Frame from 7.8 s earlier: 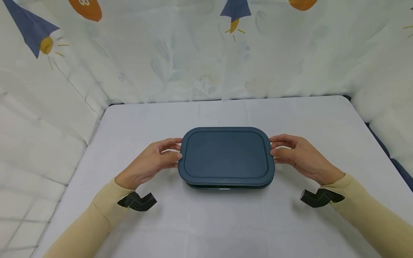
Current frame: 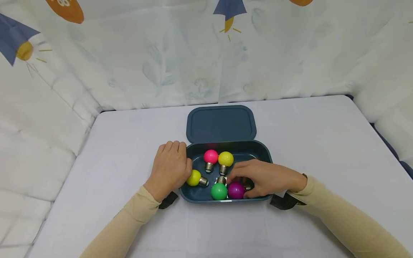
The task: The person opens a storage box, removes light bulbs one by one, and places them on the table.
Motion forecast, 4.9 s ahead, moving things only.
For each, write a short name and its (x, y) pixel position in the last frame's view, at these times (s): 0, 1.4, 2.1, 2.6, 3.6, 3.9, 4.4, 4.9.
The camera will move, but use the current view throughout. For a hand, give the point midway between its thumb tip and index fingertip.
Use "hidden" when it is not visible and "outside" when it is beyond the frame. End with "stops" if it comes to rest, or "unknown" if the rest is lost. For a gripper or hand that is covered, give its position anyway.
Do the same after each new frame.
purple light bulb: (237, 190) (236, 188) (236, 185) (242, 175) (253, 157) (260, 147) (270, 131) (277, 124)
right hand: (231, 193) (231, 191) (232, 187) (239, 177) (251, 159) (258, 147) (268, 131) (274, 123)

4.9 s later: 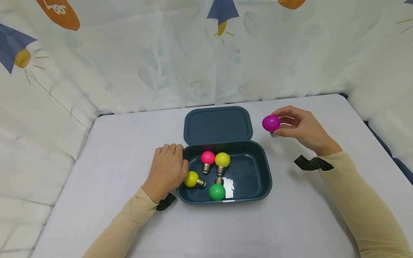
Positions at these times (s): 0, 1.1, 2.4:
purple light bulb: (271, 124) (273, 127) (269, 132)

